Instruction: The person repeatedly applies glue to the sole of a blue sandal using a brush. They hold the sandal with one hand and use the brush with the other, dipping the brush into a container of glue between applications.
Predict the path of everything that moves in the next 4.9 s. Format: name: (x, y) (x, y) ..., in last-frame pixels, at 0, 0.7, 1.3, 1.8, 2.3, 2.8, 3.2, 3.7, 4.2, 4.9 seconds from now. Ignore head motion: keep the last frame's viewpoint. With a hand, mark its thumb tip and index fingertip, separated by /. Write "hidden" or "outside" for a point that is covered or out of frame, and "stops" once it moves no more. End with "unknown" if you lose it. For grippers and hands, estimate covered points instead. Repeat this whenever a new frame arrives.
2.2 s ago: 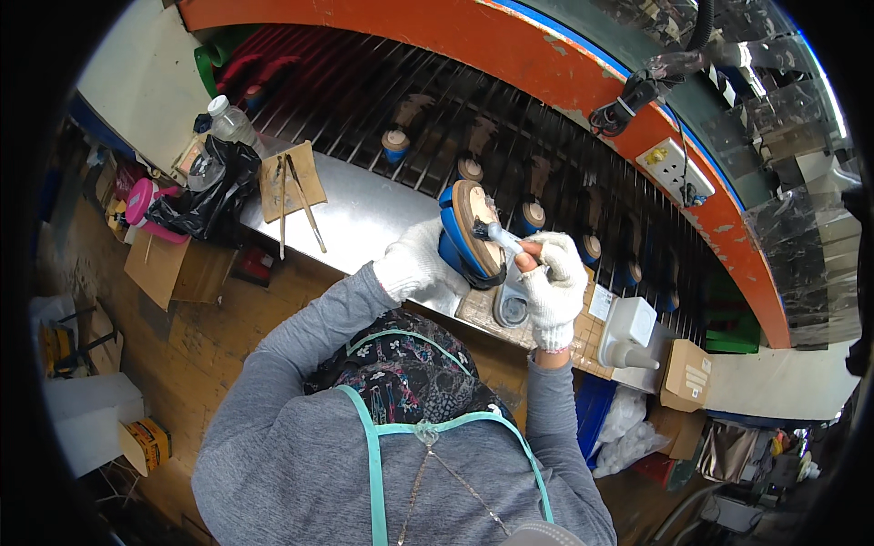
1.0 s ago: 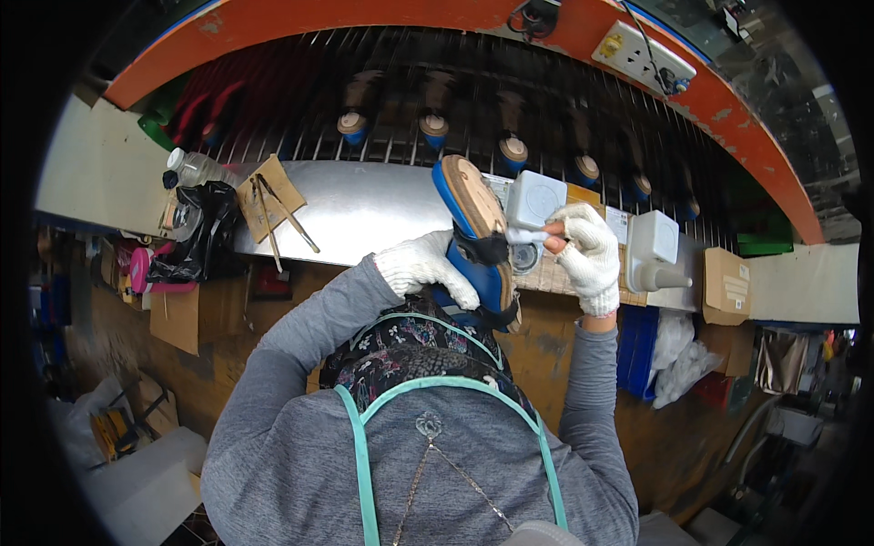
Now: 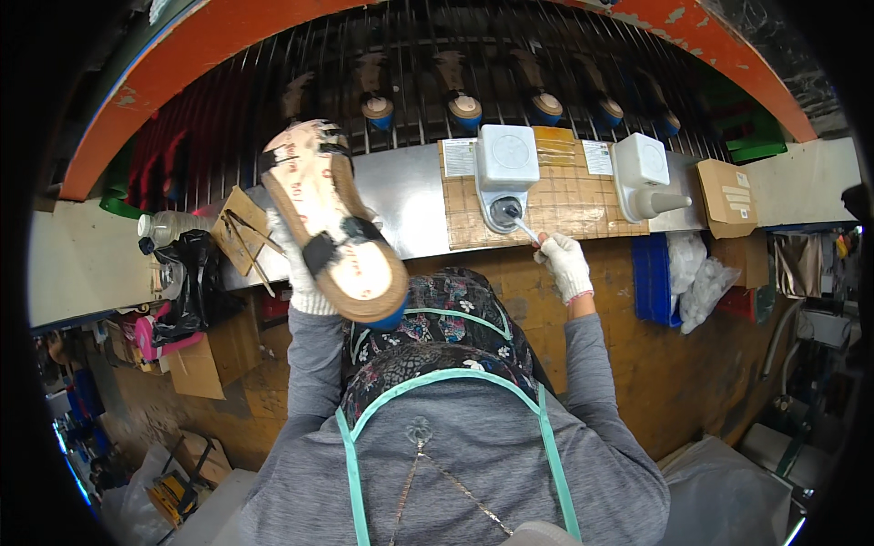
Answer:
blue sandal with black straps: (332, 225) (374, 207) (327, 202) (329, 186) (331, 188) (339, 190) (349, 204) (335, 211) (324, 206) (356, 212)
white-handled glue brush: (526, 228) (411, 162) (370, 154) (380, 126) (407, 194) (431, 237) (428, 204) (417, 223) (418, 218) (442, 211)
left hand: (276, 221)/(327, 192) (343, 214)/(373, 176) (292, 205)/(348, 170) (297, 183)/(346, 142) (294, 170)/(337, 143) (289, 165)/(337, 143) (300, 173)/(344, 156) (308, 186)/(327, 179) (288, 173)/(321, 168) (310, 159)/(357, 149)
right hand: (540, 237)/(535, 246) (449, 182)/(453, 164) (408, 152)/(411, 136) (423, 130)/(424, 113) (448, 201)/(451, 185) (471, 222)/(476, 214) (464, 214)/(465, 209) (450, 231)/(458, 216) (452, 218)/(453, 201) (468, 218)/(468, 200)

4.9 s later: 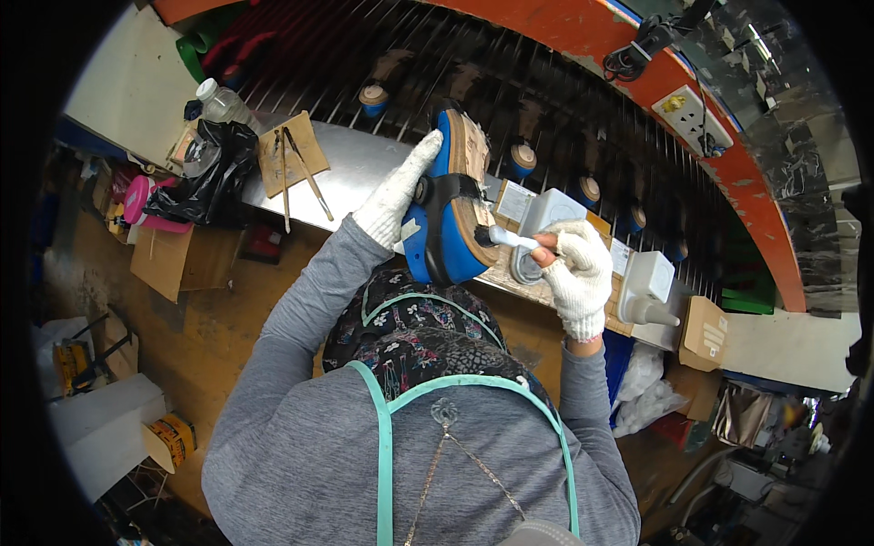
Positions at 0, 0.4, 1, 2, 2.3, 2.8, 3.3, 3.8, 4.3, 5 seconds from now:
blue sandal with black straps: (452, 202) (466, 244) (478, 289) (379, 192) (352, 140) (325, 97) (301, 48) (289, 61) stops
blue sandal with black straps: (378, 87) (378, 87) (378, 87) (378, 87) (378, 87) (378, 87) (378, 87) (372, 110) (373, 181) (342, 143)
white-handled glue brush: (513, 240) (511, 239) (497, 250) (443, 175) (459, 129) (412, 86) (334, 48) (372, 72) (434, 137) (536, 275)
left hand: (435, 135)/(464, 151) (500, 248)/(539, 233) (484, 254)/(499, 238) (334, 160)/(394, 159) (296, 148)/(318, 154) (269, 142)/(308, 138) (278, 174)/(303, 175) (292, 163)/(316, 166) (335, 177)/(375, 172) (352, 169)/(339, 113)
right hand: (530, 257)/(538, 242) (530, 246)/(536, 227) (521, 246)/(522, 226) (477, 178)/(480, 187) (405, 176)/(420, 160) (389, 98)/(386, 98) (300, 57)/(323, 48) (353, 89)/(382, 85) (429, 164)/(438, 163) (540, 296)/(542, 294)

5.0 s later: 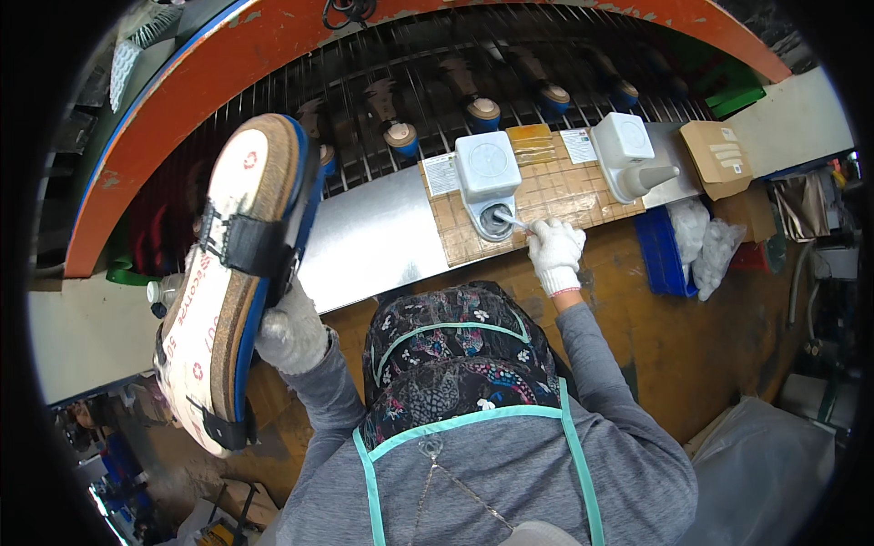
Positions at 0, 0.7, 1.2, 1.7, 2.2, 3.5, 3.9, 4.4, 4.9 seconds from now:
blue sandal with black straps: (239, 280) (373, 251) (379, 247) (357, 257) (351, 255) (350, 255) (328, 255) (323, 259) (308, 254)
white-handled glue brush: (513, 221) (511, 202) (430, 201) (392, 130) (393, 185) (404, 189) (416, 241) (359, 198) (373, 225)
left hand: (251, 300)/(218, 263) (353, 229)/(332, 212) (376, 242)/(357, 236) (360, 253)/(336, 249) (349, 252)/(332, 244) (346, 246)/(326, 243) (324, 246)/(314, 247) (326, 251)/(323, 252) (307, 246)/(295, 243)
right hand: (531, 237)/(532, 234) (540, 217)/(543, 209) (457, 219)/(452, 210) (431, 143)/(434, 124) (444, 175)/(440, 159) (458, 167)/(450, 147) (452, 246)/(448, 237) (417, 202)/(411, 183) (421, 220)/(418, 203)

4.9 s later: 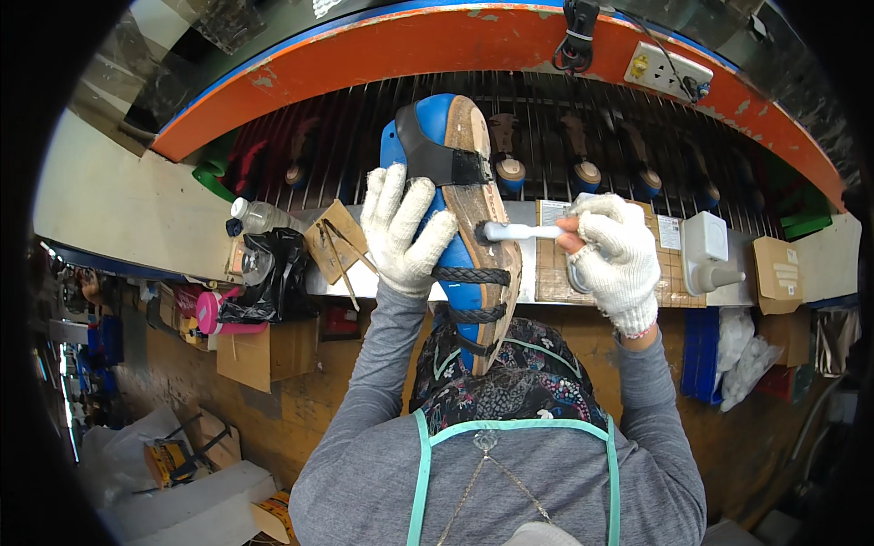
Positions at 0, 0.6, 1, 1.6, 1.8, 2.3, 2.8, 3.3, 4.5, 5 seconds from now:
blue sandal with black straps: (462, 232) (473, 226) (472, 230) (464, 229) (470, 229) (473, 227) (480, 230) (483, 224) (554, 243) (489, 244)
white-handled glue brush: (522, 232) (548, 252) (543, 266) (543, 285) (547, 285) (547, 242) (560, 279) (559, 240) (593, 226) (602, 285)
left hand: (454, 226)/(456, 217) (470, 220)/(453, 201) (475, 228)/(459, 206) (462, 219)/(446, 189) (464, 220)/(450, 188) (463, 220)/(456, 189) (465, 227)/(459, 189) (467, 221)/(464, 183) (558, 322)/(570, 254) (465, 271)/(475, 208)
right hand: (561, 243)/(565, 229) (563, 278)/(562, 279) (562, 297)/(566, 292) (560, 304)/(558, 301) (562, 310)/(561, 306) (570, 269)/(573, 263) (574, 304)/(575, 299) (581, 267)/(583, 260) (606, 237)/(606, 224) (615, 303)/(618, 305)

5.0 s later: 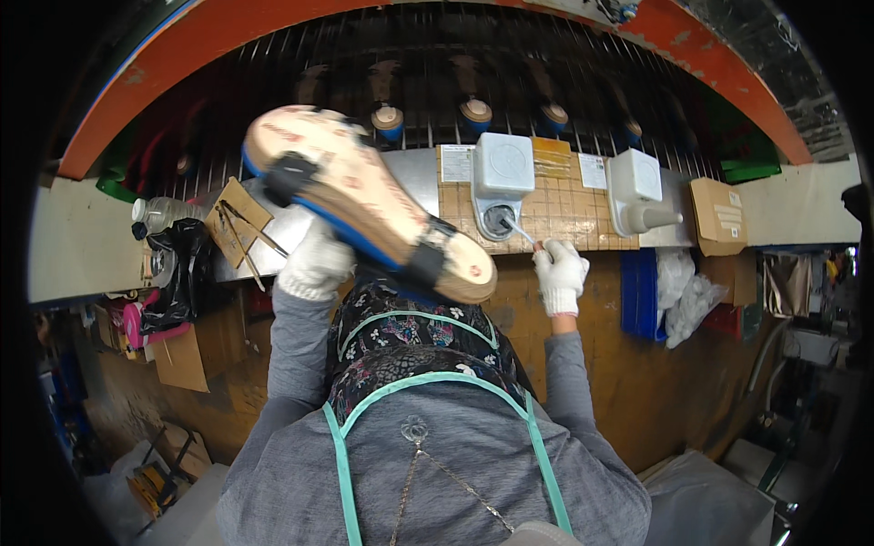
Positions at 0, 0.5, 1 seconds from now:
blue sandal with black straps: (366, 205) (324, 228) (397, 204)
white-handled glue brush: (519, 231) (514, 237) (460, 187)
left hand: (334, 242)/(353, 165) (267, 223)/(330, 196) (361, 204)/(386, 167)
right hand: (536, 250)/(539, 251) (527, 247)/(525, 251) (486, 210)/(490, 197)

